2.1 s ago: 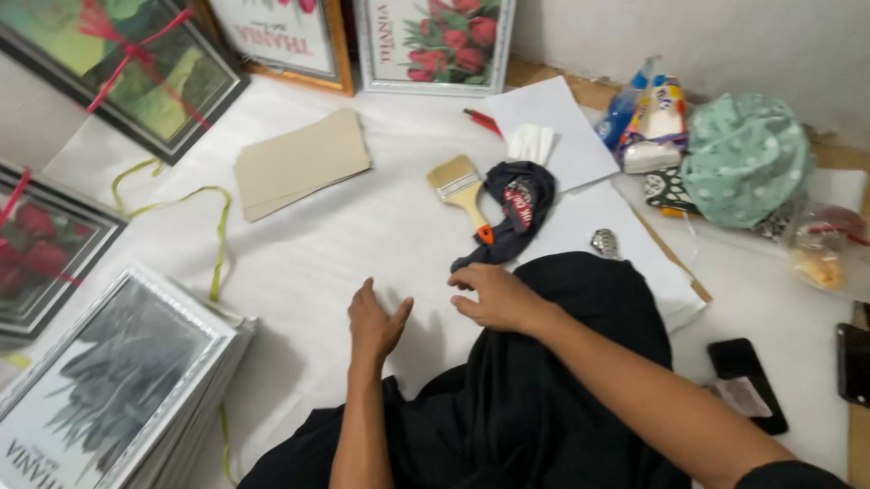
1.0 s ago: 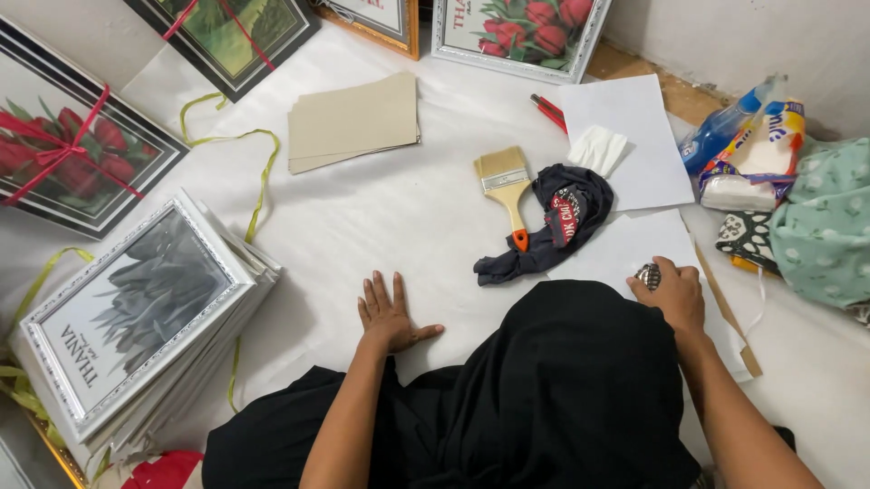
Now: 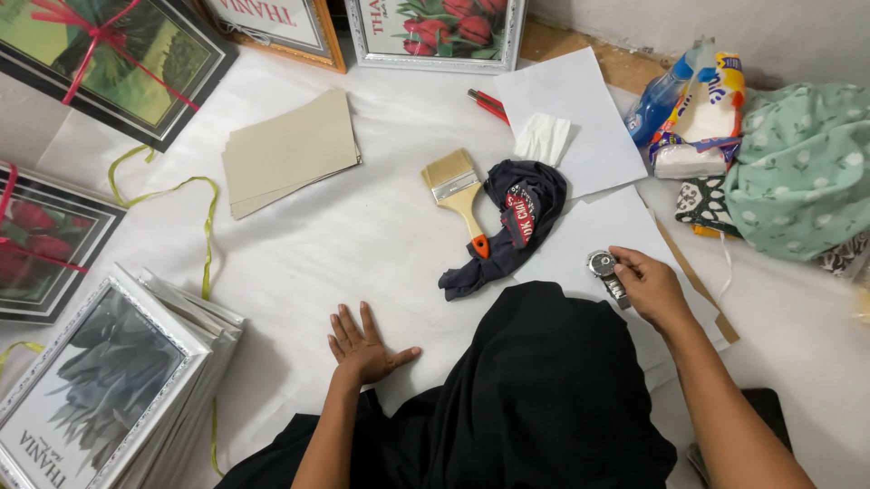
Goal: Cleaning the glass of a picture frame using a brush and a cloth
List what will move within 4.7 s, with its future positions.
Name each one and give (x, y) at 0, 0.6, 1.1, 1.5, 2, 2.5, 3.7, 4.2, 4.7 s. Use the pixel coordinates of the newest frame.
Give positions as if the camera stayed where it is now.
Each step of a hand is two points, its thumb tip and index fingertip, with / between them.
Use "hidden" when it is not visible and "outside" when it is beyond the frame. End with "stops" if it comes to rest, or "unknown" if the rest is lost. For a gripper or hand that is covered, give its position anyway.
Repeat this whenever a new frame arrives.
silver wristwatch: (605, 269) (583, 297) hidden hidden hidden hidden hidden hidden hidden
silver picture frame: (435, 24) (435, 24) (435, 24) (435, 24) (435, 24) (435, 24) outside (446, 21) (382, 141)
tulip print paper insert with grey back: (435, 22) (435, 22) (435, 22) (435, 22) (435, 22) (435, 22) outside (433, 26) hidden
left hand: (420, 347)/(361, 301) (421, 347)/(361, 301) (425, 351)/(366, 304) (418, 351)/(363, 305) (386, 269)/(349, 261) (383, 260)/(344, 250) (392, 266)/(336, 248) (392, 266)/(339, 249) (295, 260)/(316, 250)
right hand: (618, 272)/(610, 253) (575, 320)/(582, 280) (595, 238)/(592, 225) (375, 270)/(373, 249) (407, 288)/(408, 257) (366, 230)/(361, 201) outside outside (425, 123)/(418, 126)

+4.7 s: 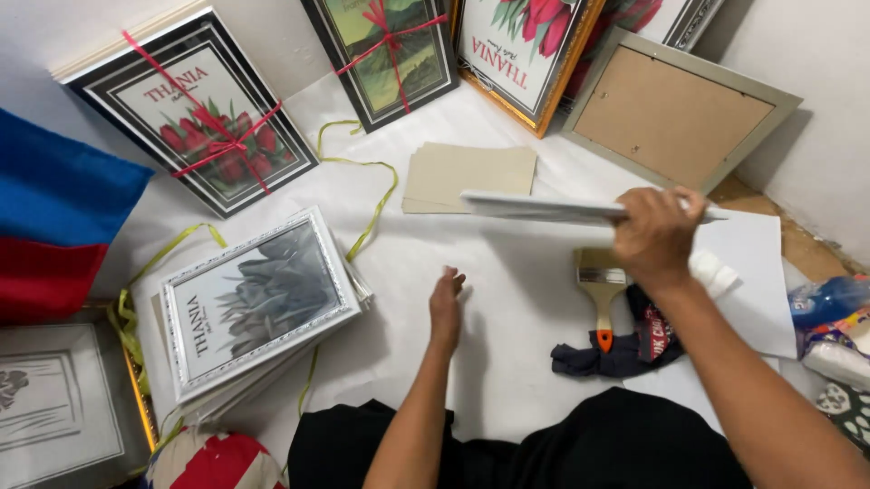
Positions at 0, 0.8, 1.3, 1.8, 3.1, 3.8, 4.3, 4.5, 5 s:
silver picture frame: (578, 208) (490, 324) (485, 336) (488, 319) stops
red utility cutter: (658, 223) (658, 223) (658, 223) (658, 223) (658, 223) (681, 239) (704, 199) (609, 248) (559, 263)
left hand: (445, 271)/(456, 269) (416, 369)/(407, 340) (423, 398)/(410, 365) (420, 403)/(417, 378) (451, 396)/(399, 343) (457, 405)/(407, 347) (456, 404)/(403, 347) (454, 406)/(400, 343) (460, 391)/(402, 336)
right hand: (624, 209)/(618, 209) (532, 371)/(522, 360) (537, 410)/(539, 385) (541, 425)/(547, 400) (619, 278)/(627, 267) (681, 254)/(693, 251) (708, 169)/(711, 173) (598, 266)/(615, 237) (563, 273)/(554, 256)

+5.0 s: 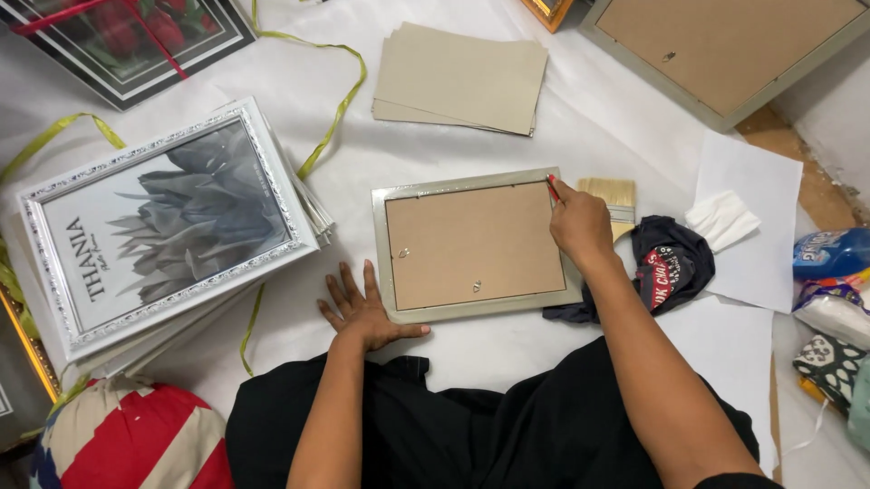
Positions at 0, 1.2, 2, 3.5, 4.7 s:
red utility cutter: (556, 194) (401, 209) (459, 300) (555, 176) (622, 258)
left hand: (431, 329)/(365, 262) (431, 324)/(370, 259) (433, 311)/(372, 260) (429, 305)/(370, 257) (396, 257)/(377, 251)
right hand: (563, 207)/(554, 185) (409, 225)/(401, 207) (492, 304)/(479, 307) (583, 179)/(564, 175) (556, 231)/(573, 226)

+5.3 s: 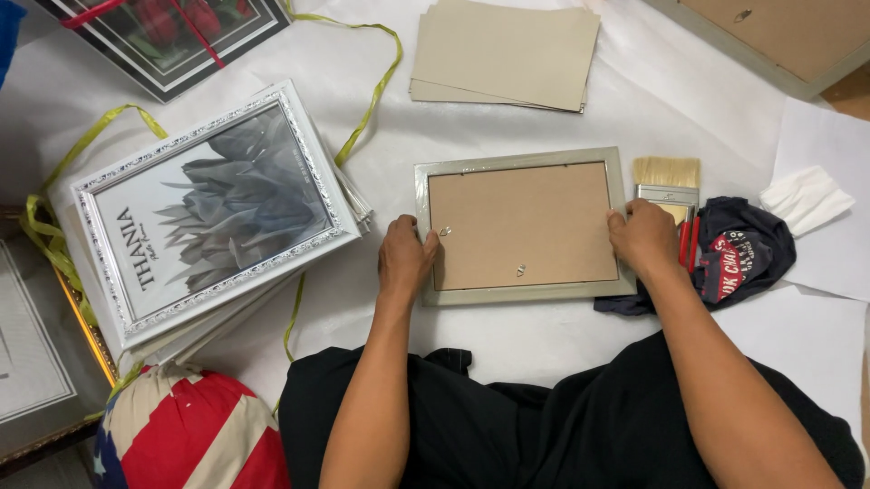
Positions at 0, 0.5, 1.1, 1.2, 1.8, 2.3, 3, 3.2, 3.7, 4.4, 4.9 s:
brown backing board: (522, 225) (518, 221) (520, 226) (518, 226) (514, 225) (515, 224) (520, 239) (514, 237) (510, 236) (500, 238) (527, 240)
left hand: (429, 235)/(415, 225) (442, 236)/(433, 235) (438, 237)/(436, 241) (439, 238)/(436, 242) (433, 235)/(435, 240) (435, 234)/(436, 239) (423, 217)/(440, 238) (424, 238)/(421, 240) (426, 241)/(422, 241) (432, 212)/(440, 222) (430, 205)/(441, 222)
right hand: (615, 219)/(628, 217) (616, 228)/(623, 222) (612, 234)/(623, 228) (612, 235)/(622, 229) (607, 242)/(616, 237) (558, 260)/(605, 222) (446, 242)/(455, 239) (450, 241)/(461, 236) (440, 236)/(454, 239) (493, 253)/(506, 234) (630, 260)/(625, 230)

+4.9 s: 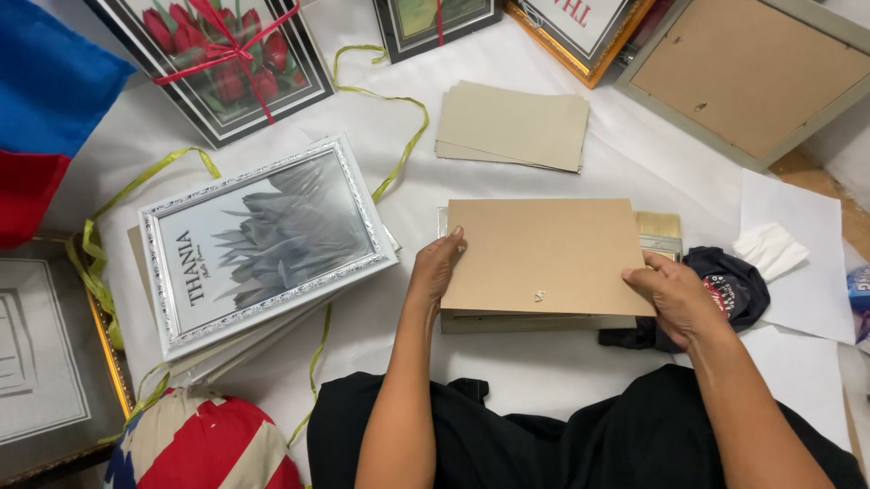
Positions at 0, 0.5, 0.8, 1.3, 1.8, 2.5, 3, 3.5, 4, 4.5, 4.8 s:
silver picture frame: (533, 278) (533, 278) (533, 278) (533, 278) (533, 278) (533, 278) (533, 278) (533, 278) (533, 278) (532, 261) (529, 266)
brown backing board: (544, 257) (534, 233) (543, 207) (517, 145) (450, 120) (454, 137) stops
clear plastic film: hidden (538, 263) (538, 263) (538, 263) (538, 263) (538, 263) (547, 235) (553, 232) (551, 219) (557, 215) (557, 215)
left hand: (459, 231)/(466, 248) (448, 240)/(448, 237) (443, 227)/(450, 228) (450, 220)/(453, 227) (453, 218)/(455, 227) (519, 292)/(505, 264) (509, 290)/(502, 282) (515, 264)/(510, 266) (513, 245)/(507, 244) (485, 263)/(441, 229) (462, 275)/(433, 272)
right hand: (631, 277)/(623, 256) (626, 257)/(620, 244) (634, 246)/(626, 238) (592, 193)/(589, 182) (518, 156)/(519, 149) (616, 269)/(616, 260) (594, 284)/(587, 275) (580, 279)/(577, 278) (561, 270)/(564, 267) (602, 273)/(618, 249) (600, 281)/(618, 263)

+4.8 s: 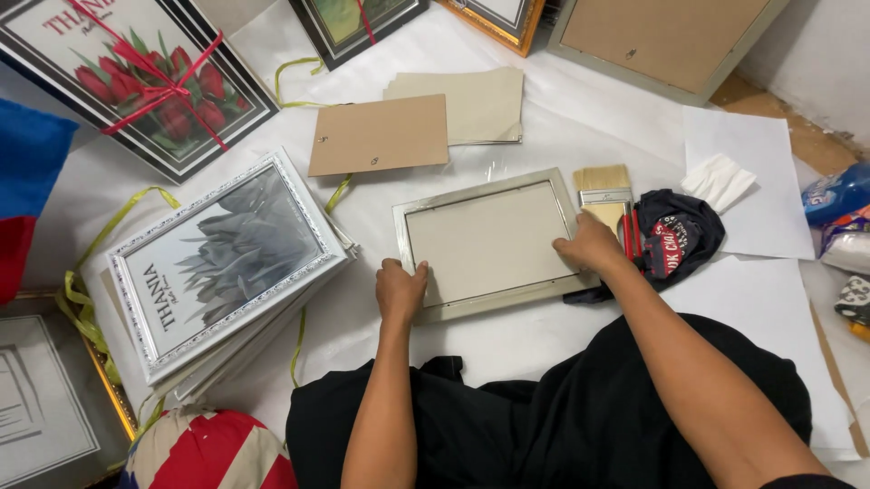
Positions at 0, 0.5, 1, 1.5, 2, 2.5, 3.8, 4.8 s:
silver picture frame: (491, 243) (498, 263) (498, 266) (495, 268) (494, 269) (501, 272) (501, 272) (492, 287)
clear plastic film: (483, 177) (483, 177) (483, 177) (483, 177) (483, 177) (483, 177) hidden (526, 225)
tulip print paper insert with grey back: (491, 243) (496, 265) (499, 269) (497, 270) (493, 267) (501, 282) (481, 146) (477, 117)
left hand: (426, 265)/(400, 268) (464, 307)/(417, 308) (492, 315)/(430, 313) (492, 319)/(445, 316) (447, 314)/(437, 315) (418, 310)/(417, 306) (453, 206)/(442, 212) (425, 333)/(390, 319)
right hand: (560, 244)/(579, 223) (560, 276)/(572, 259) (552, 291)/(563, 269) (546, 290)/(558, 269) (550, 286)/(557, 263) (568, 270)/(572, 269) (603, 195)/(605, 187) (607, 213)/(604, 212)

